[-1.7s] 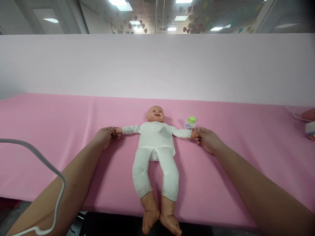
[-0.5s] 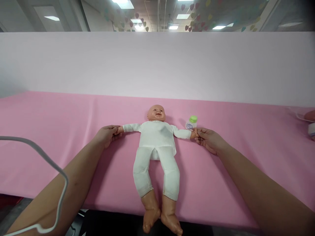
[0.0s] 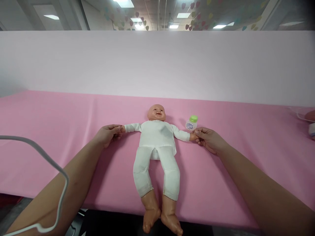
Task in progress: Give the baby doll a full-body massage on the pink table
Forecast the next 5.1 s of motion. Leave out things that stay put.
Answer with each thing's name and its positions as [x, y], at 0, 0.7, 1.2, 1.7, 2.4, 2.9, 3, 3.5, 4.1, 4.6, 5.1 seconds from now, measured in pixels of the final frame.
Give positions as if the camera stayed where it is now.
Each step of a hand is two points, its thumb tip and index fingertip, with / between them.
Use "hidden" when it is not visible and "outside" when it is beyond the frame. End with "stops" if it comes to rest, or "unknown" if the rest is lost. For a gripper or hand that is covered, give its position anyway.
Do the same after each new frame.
left hand: [123, 128]/[123, 128] [124, 132]/[122, 127] [121, 129]/[120, 127] [124, 128]/[119, 125] [149, 129]/[150, 128] [151, 135]/[156, 131] [147, 130]/[149, 125] [126, 122]/[126, 123] [145, 130]/[146, 126] stops
right hand: [194, 131]/[193, 133] [195, 132]/[196, 132] [197, 128]/[195, 130] [194, 133]/[197, 128] [168, 134]/[163, 130] [166, 138]/[159, 137] [170, 133]/[167, 128] [190, 127]/[194, 127] [173, 136]/[174, 128] [180, 128]/[181, 125] [187, 124]/[187, 121]

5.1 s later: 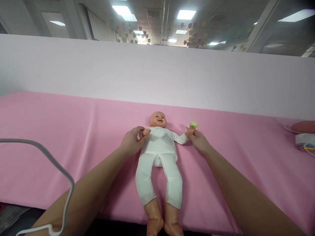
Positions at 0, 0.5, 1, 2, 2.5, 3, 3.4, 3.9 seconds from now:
left hand: [146, 137]/[146, 133] [128, 127]/[127, 127] [141, 130]/[140, 128] [124, 128]/[125, 129] [146, 135]/[146, 132] [150, 141]/[151, 139] [129, 124]/[127, 126] [130, 126]/[127, 126]
right hand: [187, 132]/[187, 128] [194, 134]/[195, 136] [182, 133]/[185, 128] [192, 136]/[194, 137] [176, 139]/[176, 131] [171, 145]/[166, 142] [191, 131]/[197, 128] [191, 133]/[198, 128]

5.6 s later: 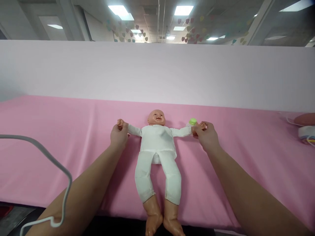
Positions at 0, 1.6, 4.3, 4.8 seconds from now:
left hand: [127, 124]/[125, 126] [127, 126]/[126, 128] [155, 223]/[155, 206] [120, 213]/[117, 193]

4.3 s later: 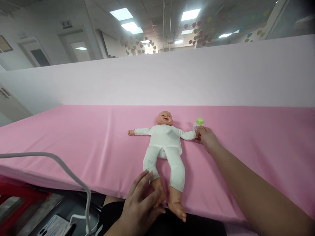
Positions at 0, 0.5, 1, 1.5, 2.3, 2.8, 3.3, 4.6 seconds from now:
left hand: [162, 205]/[161, 190] [133, 190]/[131, 177] [128, 178]/[126, 169] [142, 191]/[143, 179] [154, 148]/[155, 140] [148, 184]/[147, 174] [148, 180]/[148, 172] [145, 201]/[144, 184]

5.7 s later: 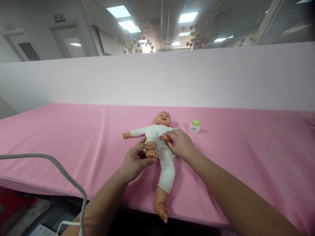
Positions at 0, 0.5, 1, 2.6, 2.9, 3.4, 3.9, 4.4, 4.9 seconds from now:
left hand: [157, 161]/[154, 153] [146, 197]/[145, 181] [143, 235]/[142, 211] [147, 230]/[145, 209] [149, 210]/[148, 194] [163, 188]/[162, 174] [149, 226]/[147, 205] [150, 222]/[148, 203] [157, 183]/[157, 175]
right hand: [168, 140]/[165, 138] [190, 130]/[193, 129] unknown

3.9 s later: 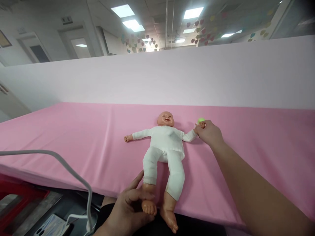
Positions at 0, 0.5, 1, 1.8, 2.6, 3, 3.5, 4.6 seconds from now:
left hand: [155, 218]/[153, 199] [156, 214]/[153, 197] [163, 177]/[163, 170] [144, 218]/[143, 201] [161, 176]/[162, 174] [156, 195]/[158, 183] [155, 217]/[157, 204] [139, 131]/[134, 130]
right hand: [196, 128]/[199, 126] [198, 128]/[200, 129] [171, 137]/[168, 135] [201, 131]/[203, 131] [173, 139]/[168, 139] [178, 133]/[178, 128] [201, 133]/[205, 135] [162, 232]/[168, 189]

